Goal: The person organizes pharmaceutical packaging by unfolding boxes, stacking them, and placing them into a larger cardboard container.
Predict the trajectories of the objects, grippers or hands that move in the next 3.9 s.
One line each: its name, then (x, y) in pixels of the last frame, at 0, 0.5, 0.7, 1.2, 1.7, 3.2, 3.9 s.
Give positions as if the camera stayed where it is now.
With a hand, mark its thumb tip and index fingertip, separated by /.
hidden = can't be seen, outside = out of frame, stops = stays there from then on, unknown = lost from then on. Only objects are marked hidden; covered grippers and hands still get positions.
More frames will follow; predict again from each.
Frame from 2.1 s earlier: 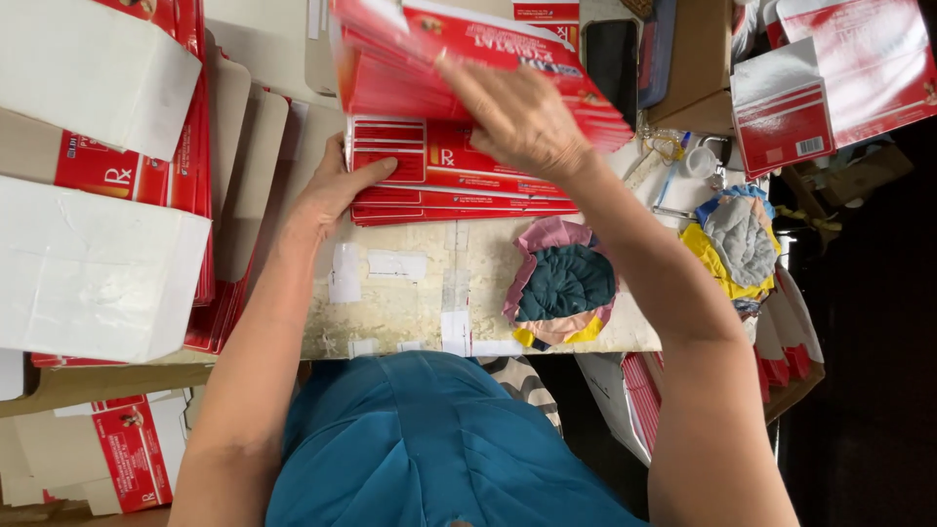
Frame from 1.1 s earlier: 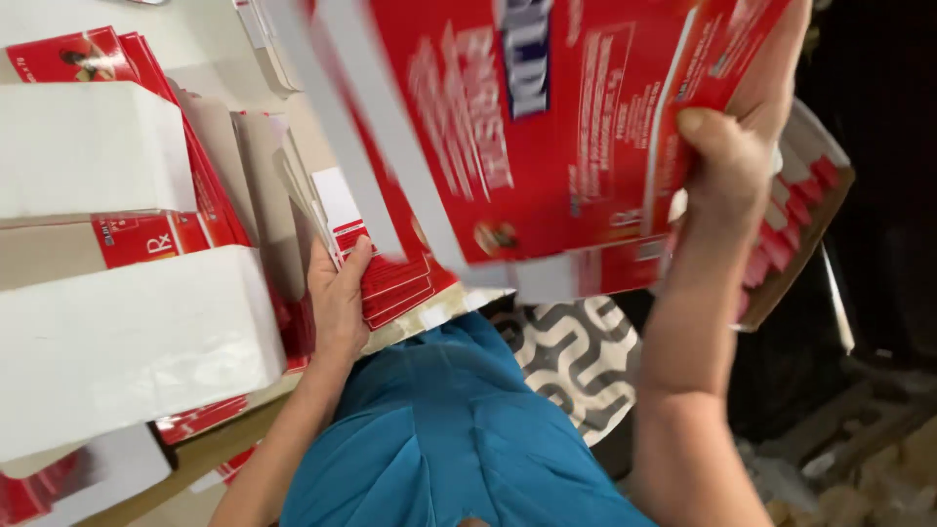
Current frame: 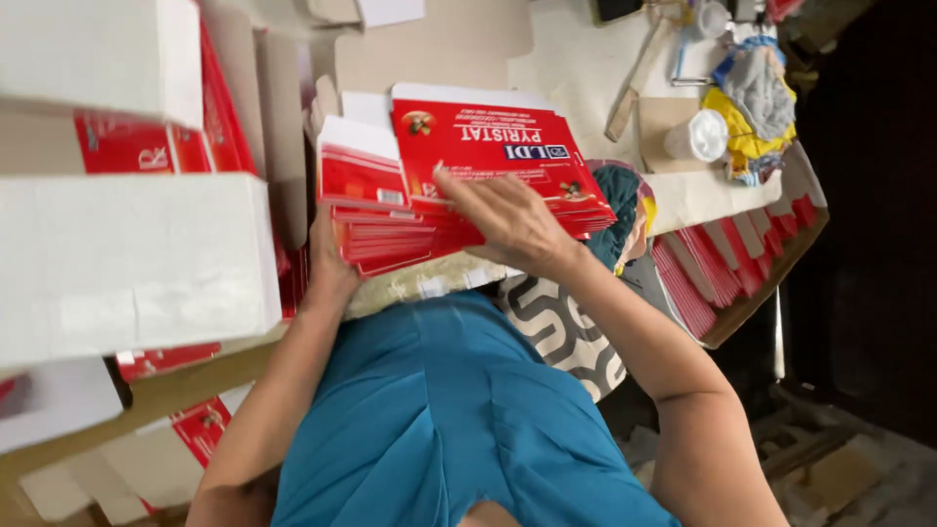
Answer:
stack of flat red cartons: (468, 161) (447, 160) (432, 160) (420, 149) (414, 149) (523, 26) (471, 102)
small pile of flat red cartons: (417, 242) (434, 238) (439, 239) (437, 251) (437, 251) (454, 197) (404, 251)
left hand: (331, 197)/(355, 186) (337, 208)/(325, 182) (356, 227)/(281, 177) (352, 217)/(325, 182) (368, 214)/(335, 171) (385, 222)/(360, 197) (375, 230)/(325, 181)
right hand: (466, 251)/(443, 175) (477, 200)/(449, 79) (475, 193)/(454, 56) (489, 184)/(479, 41) (486, 183)/(479, 32) (578, 26)/outside (516, 30)/outside

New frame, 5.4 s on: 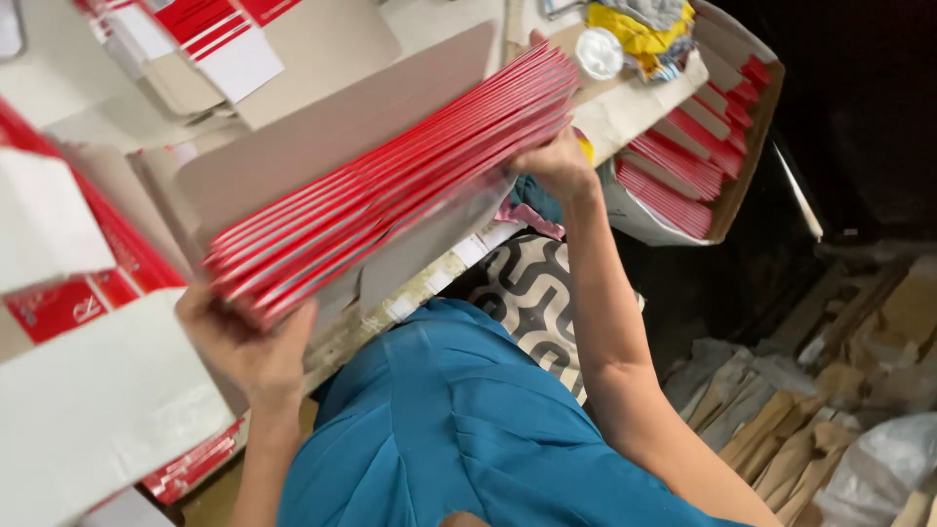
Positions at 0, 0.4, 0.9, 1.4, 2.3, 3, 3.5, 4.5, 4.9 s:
stack of flat red cartons: (395, 190) (413, 253) (415, 222) (402, 186) (373, 171) (466, 215) (601, 378) (796, 439) (806, 393)
left hand: (319, 301)/(235, 279) (357, 328)/(270, 296) (359, 313)/(267, 308) (364, 262)/(270, 244) (343, 255)/(228, 252) (384, 260)/(327, 216) (568, 337)/(558, 316) (807, 401)/(789, 373) (795, 358)/(777, 355)
right hand: (504, 166)/(514, 97) (497, 214)/(518, 118) (505, 203)/(551, 81) (480, 167)/(499, 96) (442, 145)/(478, 68) (584, 233)/(657, 162) (670, 392)/(698, 360) (834, 448)/(820, 375) (831, 393)/(817, 360)

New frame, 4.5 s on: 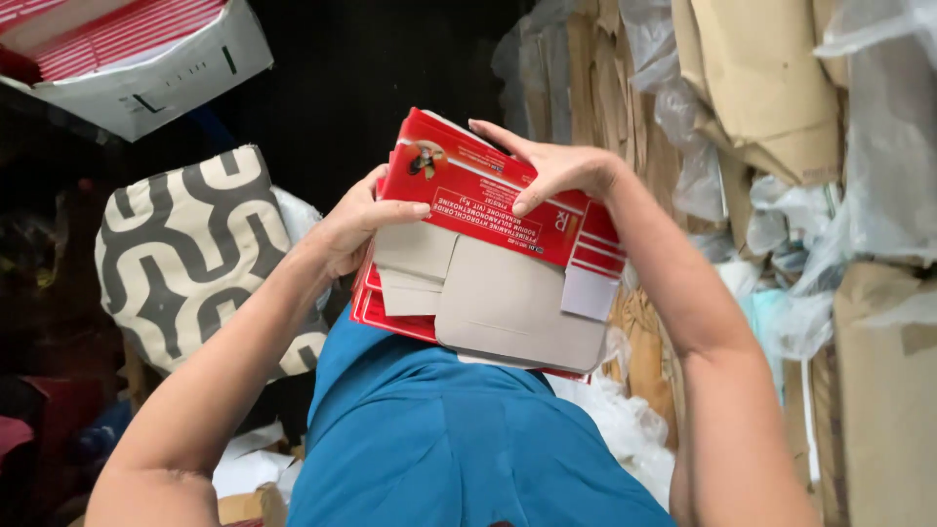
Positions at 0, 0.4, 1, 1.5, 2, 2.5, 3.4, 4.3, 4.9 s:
stack of flat red cartons: (490, 242) (506, 149) outside outside outside outside outside outside outside
row of packed red cartons: (103, 26) (103, 26) (103, 26) (103, 26) (103, 26) outside outside (285, 56) (273, 56)
left hand: (422, 205)/(420, 168) (405, 146)/(436, 139) outside outside outside outside outside outside outside
right hand: (520, 220)/(485, 119) (535, 118)/(521, 80) outside outside outside outside outside outside outside

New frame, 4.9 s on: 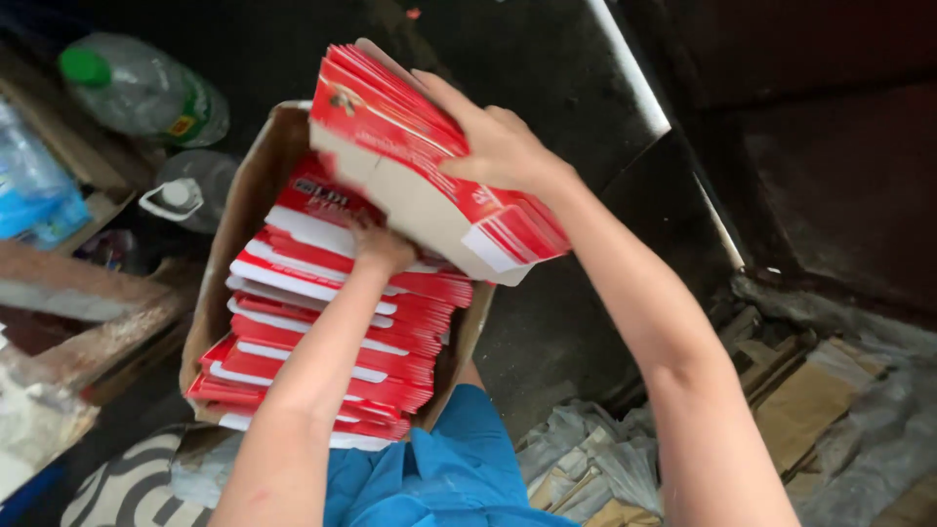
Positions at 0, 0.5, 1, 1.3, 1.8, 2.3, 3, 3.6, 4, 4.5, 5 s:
stack of flat red cartons: (432, 164) (326, 180) (354, 180) (379, 171) (385, 171) (395, 156) (398, 168) (401, 174) (387, 192) (347, 214) (437, 279)
row of packed red cartons: (337, 315) (343, 330) (340, 338) (339, 323) (334, 315) (342, 310) (347, 307) (348, 315) (336, 328) (258, 392) outside
left hand: (417, 243)/(406, 206) (421, 231)/(414, 204) (427, 242)/(415, 210) (416, 241)/(405, 221) (394, 244)/(384, 206) (362, 164)/(379, 131) (375, 137)/(379, 140) (394, 179)/(401, 169) (375, 173)/(393, 148) (277, 431)/(240, 413) (335, 471)/(291, 464)
right hand: (444, 177)/(423, 71) (332, 201)/(267, 152) (364, 202)/(314, 157) (388, 188)/(367, 123) (424, 219)/(441, 175) (469, 178)/(484, 132) (463, 196)/(487, 151) (460, 232)/(489, 197) (446, 245)/(464, 206) (419, 278)/(422, 242) (404, 237)/(354, 214)

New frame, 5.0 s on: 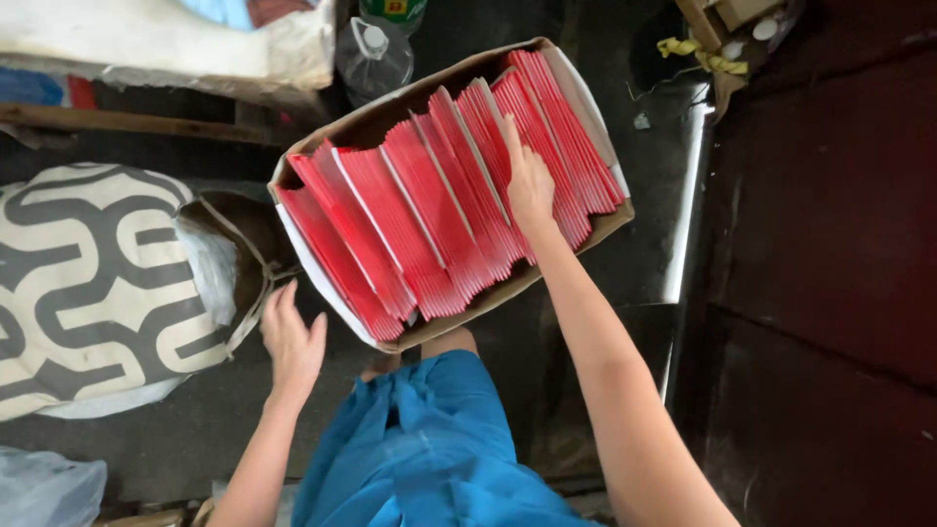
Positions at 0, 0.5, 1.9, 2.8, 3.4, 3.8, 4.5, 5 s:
row of packed red cartons: (410, 212) (410, 212) (404, 268) (405, 283) (678, 94) stops
left hand: (323, 313)/(292, 280) (450, 267)/(465, 241) (486, 224)/(462, 222) (491, 237)/(484, 220) (461, 340)/(444, 305) (384, 468)/(364, 451) (263, 507)/(252, 490) outside
right hand: (527, 163)/(521, 112) (518, 198)/(526, 157) (502, 233)/(506, 180) (505, 228)/(507, 184) (509, 295)/(506, 261) (450, 396)/(418, 391) (153, 490)/(81, 497) outside

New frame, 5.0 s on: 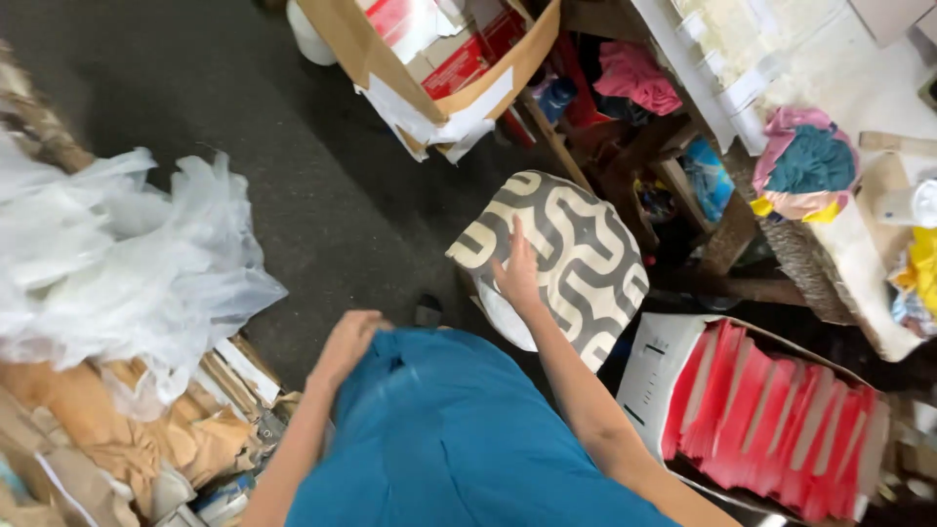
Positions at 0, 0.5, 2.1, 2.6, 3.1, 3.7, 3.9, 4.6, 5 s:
left hand: (378, 334)/(384, 319) (305, 75)/(312, 64) unknown
right hand: (495, 264)/(523, 218) (470, 147)/(496, 104) outside outside outside (824, 18)/(818, 20) outside (806, 17)/(801, 23) (790, 33)/(791, 45)

